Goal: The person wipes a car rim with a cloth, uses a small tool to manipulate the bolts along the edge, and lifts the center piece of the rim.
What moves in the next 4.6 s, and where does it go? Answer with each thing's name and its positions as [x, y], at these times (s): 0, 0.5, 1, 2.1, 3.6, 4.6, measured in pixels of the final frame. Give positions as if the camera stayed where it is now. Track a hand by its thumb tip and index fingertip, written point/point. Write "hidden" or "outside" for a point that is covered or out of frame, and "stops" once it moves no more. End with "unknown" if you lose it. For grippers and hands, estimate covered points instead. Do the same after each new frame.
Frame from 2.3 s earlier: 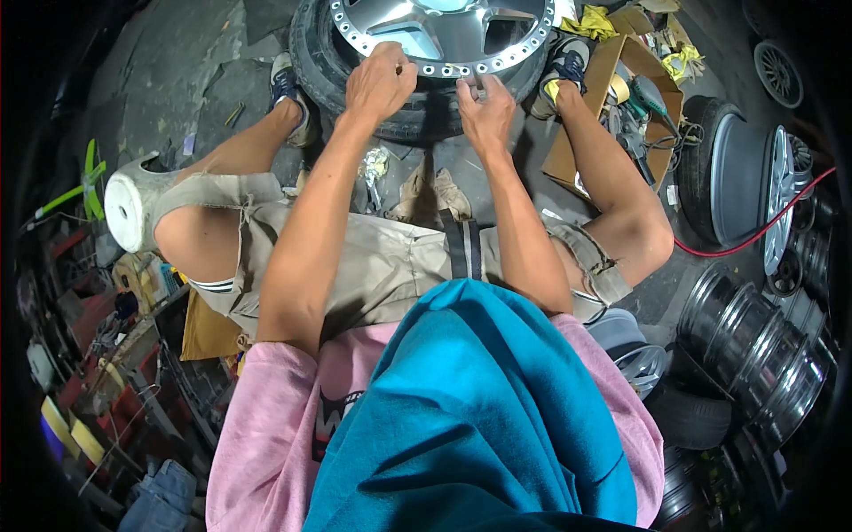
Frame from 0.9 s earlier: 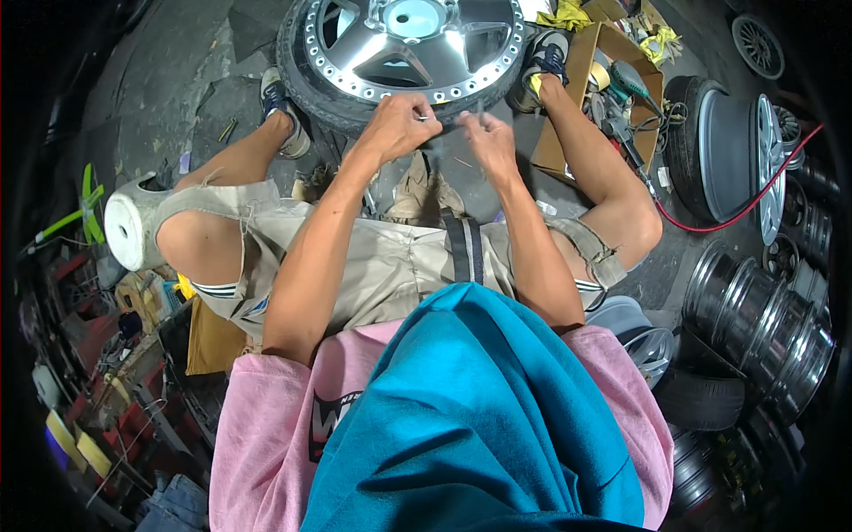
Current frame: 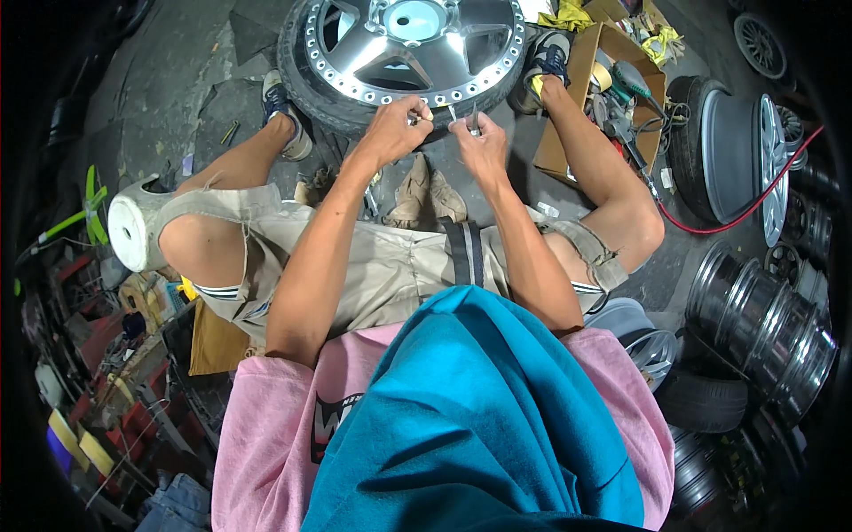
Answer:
small thin metal blade tool: [474, 118] [477, 129] [462, 115] [453, 137] [467, 127] [461, 135]
left hand: [427, 121]/[425, 114] [428, 132]/[427, 121] [430, 129]/[426, 117] [422, 99]/[420, 116] [433, 133]/[431, 115] [417, 121]/[414, 115]
right hand: [454, 123]/[460, 130] [453, 127]/[461, 133] [443, 112]/[451, 119] [441, 144]/[456, 148] [452, 136]/[444, 135] [446, 142]/[432, 131]

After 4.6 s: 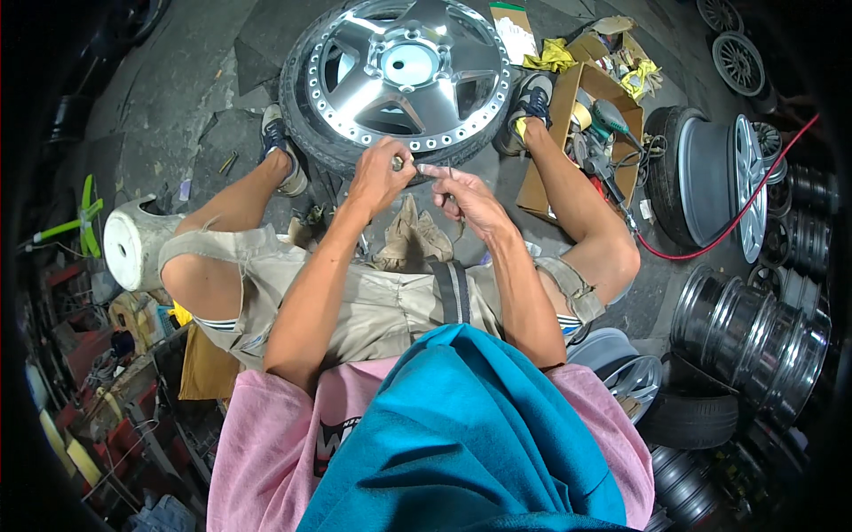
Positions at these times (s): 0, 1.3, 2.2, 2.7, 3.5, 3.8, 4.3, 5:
left hand: [409, 164]/[407, 158] [418, 156]/[414, 160] [421, 169]/[405, 182] [405, 192]/[409, 188] [405, 195]/[400, 198] [415, 199]/[414, 192] [427, 197]/[414, 202] [413, 197]/[405, 201]
right hand: [436, 185]/[423, 174] [446, 173]/[441, 161] [441, 185]/[447, 183] stops

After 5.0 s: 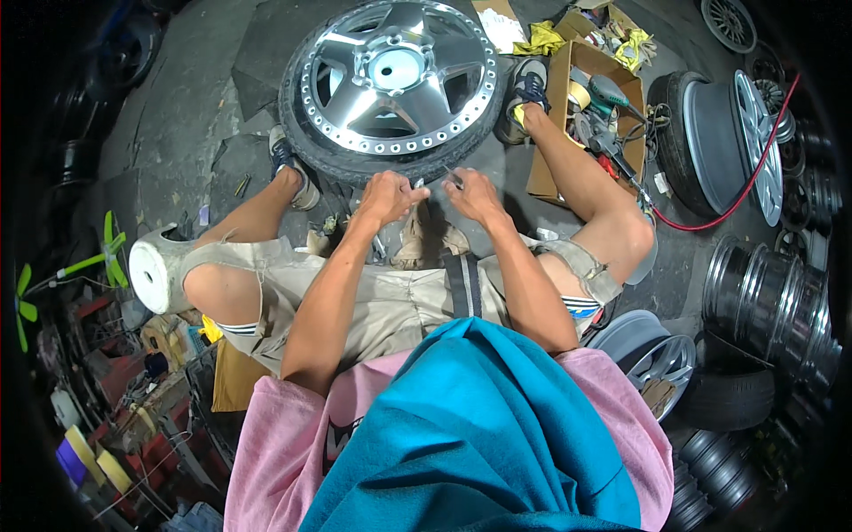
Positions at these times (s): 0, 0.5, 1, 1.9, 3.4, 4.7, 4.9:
silver five-spoke wheel center: [397, 69] [397, 69] [397, 69] [397, 69] [405, 88] [396, 80] [396, 80]
small thin metal blade tool: [453, 177] [458, 182] [442, 185] [431, 198] [421, 170] [474, 36] [475, 39]
left hand: [420, 196]/[412, 202] [414, 193]/[407, 195] [408, 196]/[404, 197] [422, 185]/[404, 198] [333, 149]/[343, 143] [451, 77]/[447, 77] [452, 68]/[449, 67]
right hand: [446, 184]/[454, 176] [448, 185]/[455, 181] [431, 189]/[438, 184] [422, 203]/[428, 195] [420, 175]/[422, 158] [465, 41]/[474, 37] [468, 43]/[478, 41]

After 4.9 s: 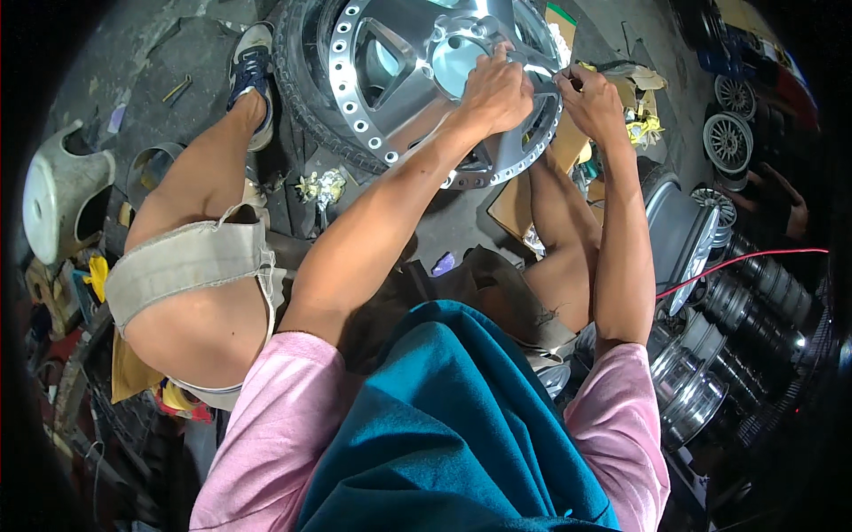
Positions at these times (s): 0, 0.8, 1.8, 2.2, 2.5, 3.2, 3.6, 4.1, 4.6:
small thin metal blade tool: [566, 77] [572, 76] [576, 96] [574, 95] [573, 89] [532, 64] [542, 66] [533, 71] [534, 71]
left hand: [522, 85]/[513, 77] [502, 67]/[496, 52] [485, 54]/[488, 41] [491, 58]/[493, 46] [479, 62]/[472, 49] [501, 86]/[491, 73] [499, 90]/[496, 72] [505, 101]/[510, 80] [507, 102]/[505, 87]
right hand: [560, 78]/[563, 77] [564, 77]/[567, 78] [576, 101]/[575, 102] [572, 100]/[571, 101] [566, 94]/[565, 94] [529, 68]/[535, 60] [539, 68]/[545, 64] [537, 73]/[546, 75] [536, 74]/[545, 73]

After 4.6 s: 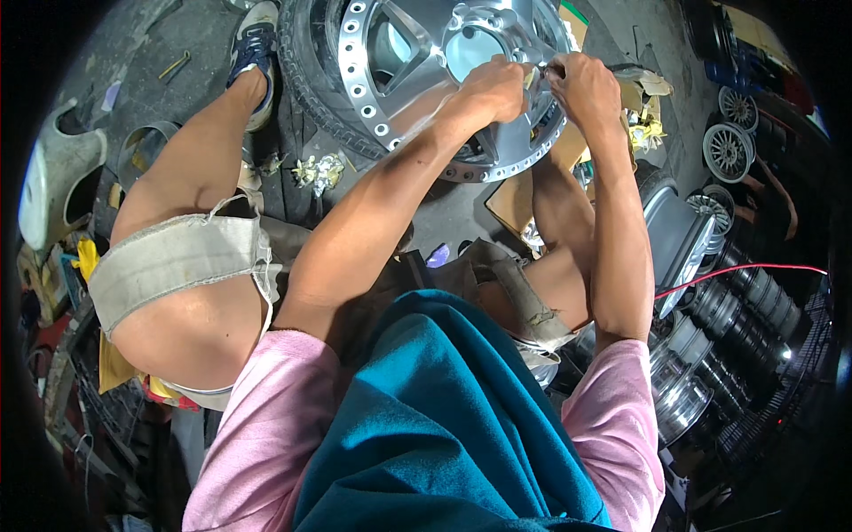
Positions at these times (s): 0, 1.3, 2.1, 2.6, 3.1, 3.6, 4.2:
small thin metal blade tool: [549, 68] [553, 70] [589, 103] [598, 107] [609, 111] [609, 132] [609, 155]
left hand: [518, 97]/[516, 81] [511, 93]/[525, 69] [518, 69]/[524, 58] [515, 63]/[516, 56] [490, 44]/[494, 35] [422, 238]/[409, 223] [287, 147]/[280, 145]
right hand: [550, 71]/[559, 72] [552, 75]/[559, 69] [586, 103]/[589, 103] [595, 111]/[595, 109] [613, 117]/[613, 117] [618, 144]/[619, 139] [604, 157]/[605, 150]

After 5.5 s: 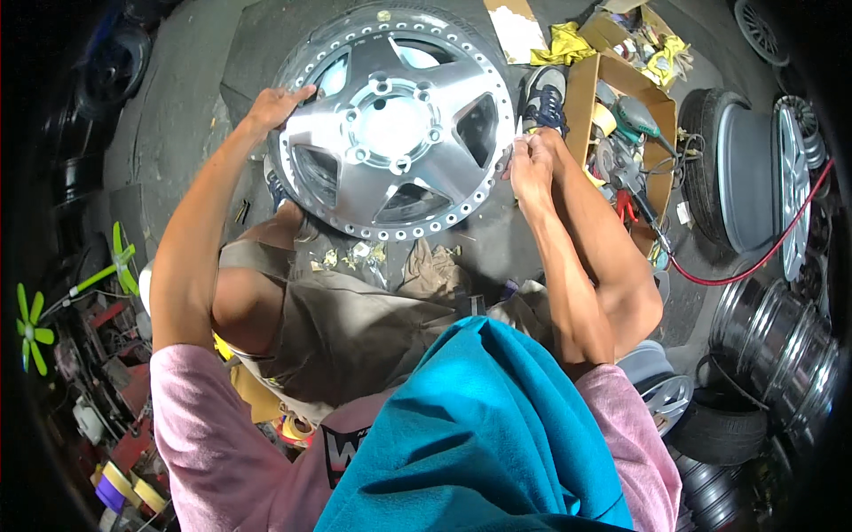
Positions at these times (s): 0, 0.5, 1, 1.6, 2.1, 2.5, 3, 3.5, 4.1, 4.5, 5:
silver five-spoke wheel center: [394, 126] [355, 93] [326, 133] [316, 196] [332, 198] [327, 200] [325, 197] [324, 204] [358, 173] [364, 146] [365, 137]
small thin metal blade tool: [522, 136] [513, 104] [509, 102] [437, 113] [445, 115] [436, 122] [412, 140] [384, 152] [364, 164] [361, 183] [375, 186]
left hand: [316, 84]/[296, 110] [224, 59]/[213, 65] [221, 60]/[192, 62] [287, 83]/[259, 61] [304, 95]/[294, 55] [297, 98]/[295, 60] [283, 105]/[273, 73] [285, 110]/[283, 66] [268, 100]/[267, 64] [271, 88]/[278, 52] [265, 89]/[271, 56]
right hand: [515, 139]/[511, 144] [502, 100]/[496, 103] [506, 108]/[497, 106] [446, 125]/[444, 112] [441, 116]/[459, 112] [433, 123]/[448, 122] [408, 144]/[414, 154] [389, 153]/[393, 170] [370, 158]/[369, 185] [369, 154]/[358, 185] [376, 117]/[369, 143]

